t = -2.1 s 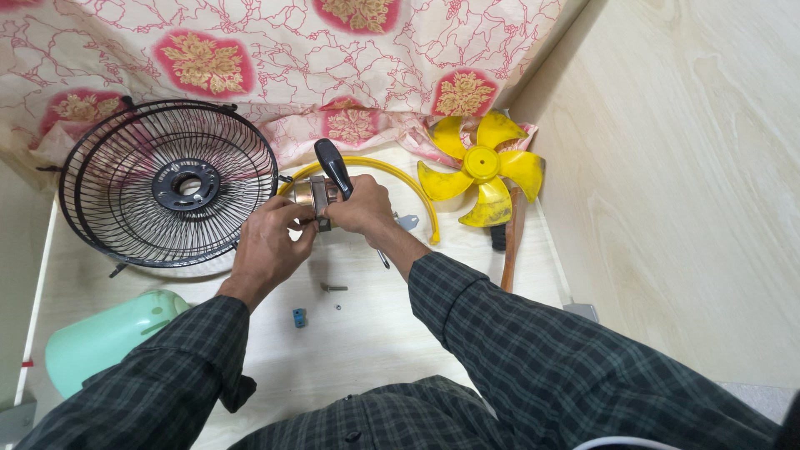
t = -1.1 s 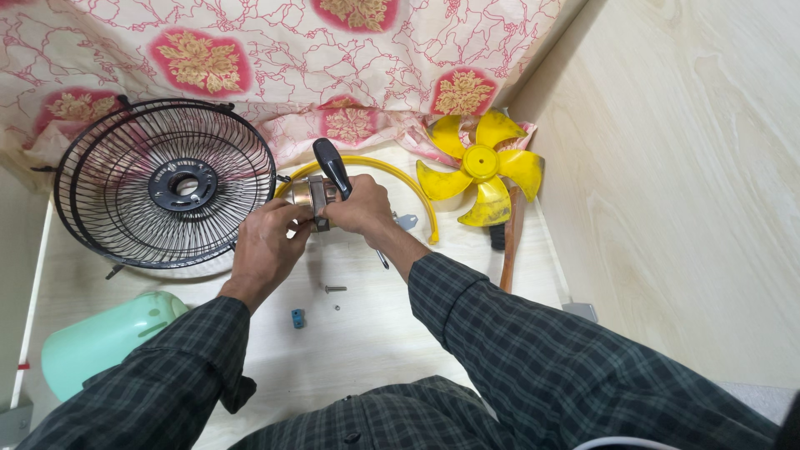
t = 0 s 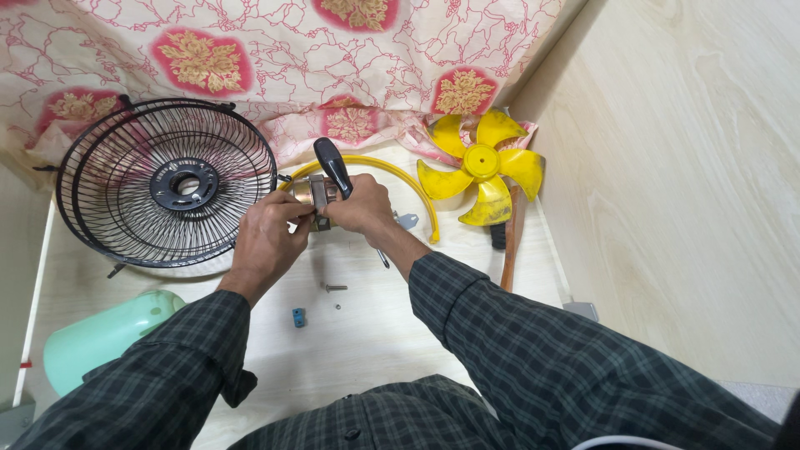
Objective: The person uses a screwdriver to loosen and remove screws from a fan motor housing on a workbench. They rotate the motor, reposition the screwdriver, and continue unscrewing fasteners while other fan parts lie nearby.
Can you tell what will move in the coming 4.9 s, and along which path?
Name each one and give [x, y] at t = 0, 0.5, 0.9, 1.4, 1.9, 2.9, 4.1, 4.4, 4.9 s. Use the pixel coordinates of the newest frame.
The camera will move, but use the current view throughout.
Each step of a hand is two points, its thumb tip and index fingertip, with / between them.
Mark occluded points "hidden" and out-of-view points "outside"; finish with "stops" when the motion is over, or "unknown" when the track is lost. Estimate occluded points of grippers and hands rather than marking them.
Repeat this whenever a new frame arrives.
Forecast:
black-handled screwdriver: [348, 194] [347, 194] [348, 196] [348, 195] [348, 195] [402, 204] [398, 203] [395, 201] [394, 196]
right hand: [320, 210]/[330, 202] [320, 212]/[334, 207] [321, 214]/[342, 211] [322, 214]/[343, 211] [320, 215]/[343, 212] [417, 189]/[407, 198] [408, 193]/[396, 201] [398, 187]/[394, 193] [397, 184]/[398, 190]

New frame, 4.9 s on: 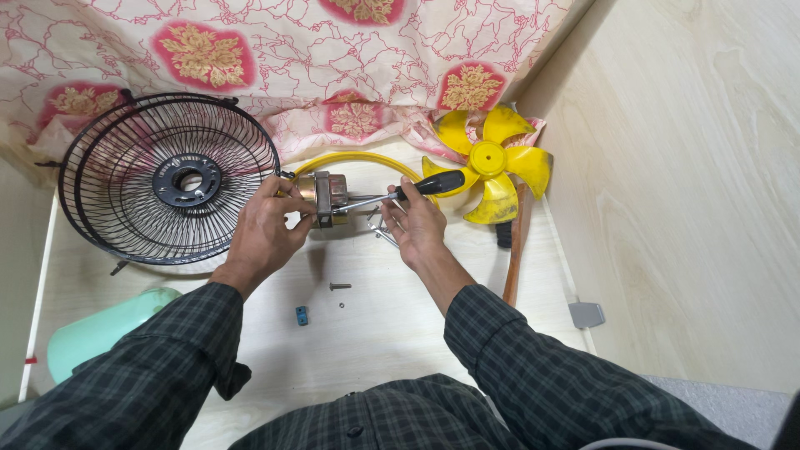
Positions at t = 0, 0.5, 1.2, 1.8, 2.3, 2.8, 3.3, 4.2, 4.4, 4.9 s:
black-handled screwdriver: [400, 193] [402, 197] [404, 203] [402, 197] [402, 198] [401, 201] [403, 204] [394, 194] [414, 197] [411, 222]
left hand: [310, 220]/[313, 209] [311, 221]/[314, 210] [312, 220]/[312, 210] [312, 219]/[310, 212] [311, 220]/[313, 210] [310, 220]/[313, 208] [310, 219]/[312, 211] [346, 205]/[300, 198] [346, 199]/[316, 200] [309, 196]/[320, 202]
right hand: [403, 181]/[404, 186] [403, 180]/[404, 190] [403, 181]/[408, 193] [403, 184]/[409, 191] [406, 179]/[408, 192] [403, 183]/[407, 196] [406, 180]/[408, 190] [391, 173]/[390, 186] [421, 173]/[414, 191] [402, 194]/[401, 207]

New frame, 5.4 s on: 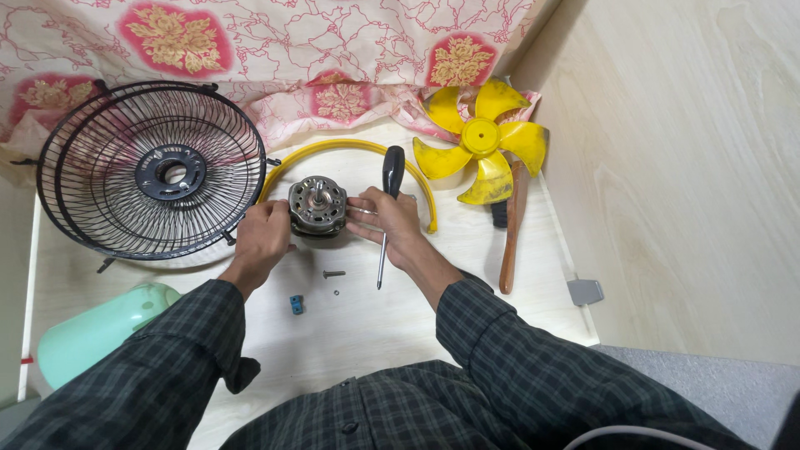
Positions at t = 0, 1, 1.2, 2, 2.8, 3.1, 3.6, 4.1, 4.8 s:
metal fan motor: [318, 206] [319, 219] [312, 218] stops
black-handled screwdriver: [389, 210] [411, 205] [400, 194] [385, 200] [399, 194] [400, 190] [379, 202] [372, 205] [360, 213]
long thin screw: hidden [370, 210] [370, 210] [370, 210] [370, 210] [370, 210] [345, 205] [330, 216] hidden
left hand: [282, 198]/[290, 209] [298, 200]/[298, 195] [291, 198]/[297, 192] [293, 195]/[293, 192] [298, 196]/[303, 192] [295, 200]/[302, 194] [293, 199]/[299, 194] [296, 195]/[301, 190] [300, 197]/[295, 237]
right hand: [365, 195]/[363, 199] [378, 203]/[394, 205] [366, 203]/[389, 202] [356, 203]/[368, 206] [360, 198]/[389, 197] [370, 196]/[389, 193] [342, 209]/[369, 204] [338, 212]/[364, 219] [323, 210]/[333, 217]

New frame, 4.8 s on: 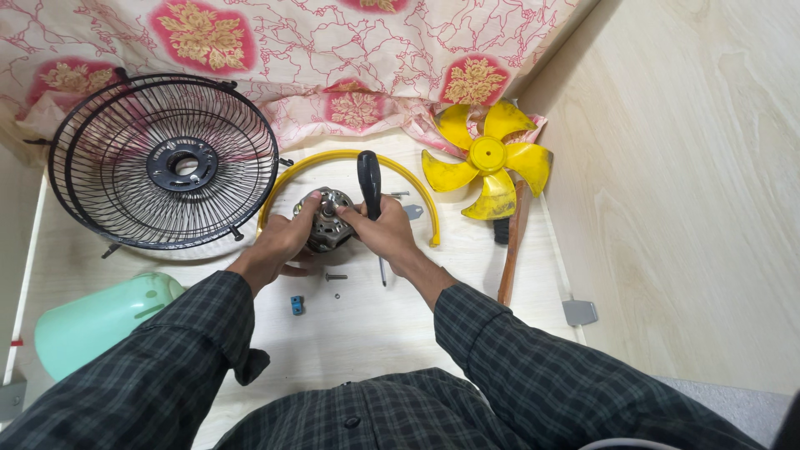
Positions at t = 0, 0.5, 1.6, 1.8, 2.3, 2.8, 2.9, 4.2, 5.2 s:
black-handled screwdriver: [374, 215] [366, 227] [395, 209] [423, 201] [399, 214] [402, 212] [401, 213] [409, 218] [396, 221]
left hand: [316, 194]/[306, 234] [327, 197]/[282, 211] [288, 198]/[313, 235] [288, 203]/[309, 241] [291, 192]/[290, 226] [308, 201]/[297, 197] stops
right hand: [338, 209]/[347, 217] [344, 207]/[337, 215] [375, 199]/[381, 201] [403, 190]/[407, 191] [389, 225]/[385, 219] [380, 231]/[392, 223] [383, 228]/[394, 224] [400, 218]/[416, 205] [388, 227]/[381, 221]

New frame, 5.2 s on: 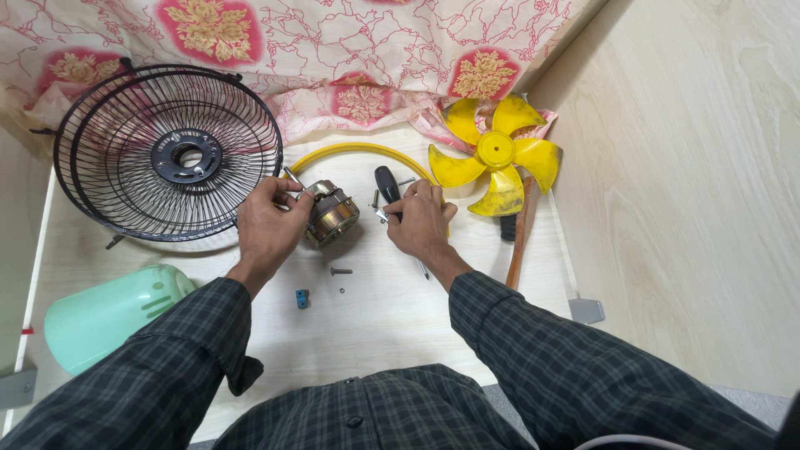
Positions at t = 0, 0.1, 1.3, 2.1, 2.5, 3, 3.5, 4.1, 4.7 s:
slim silver wrench: [384, 217] [381, 221] [380, 219] [375, 227] [374, 233] stops
short thick bolt: [375, 199] [375, 199] [375, 199] [370, 213] [366, 219] [366, 219] [366, 219] [366, 219] hidden
left hand: [309, 196]/[298, 192] [309, 196]/[298, 191] [310, 196]/[301, 192] [310, 195]/[299, 192] [311, 196]/[300, 193] [310, 196]/[299, 193] [312, 201]/[302, 189] [339, 216]/[325, 191] [340, 213]/[322, 195]
right hand: [392, 222]/[385, 216] [390, 223]/[386, 217] [387, 222]/[380, 212] [383, 231]/[374, 223] [382, 235]/[376, 227] [386, 236]/[380, 230] [382, 228]/[379, 223] [349, 202]/[351, 202] [350, 198]/[349, 198]

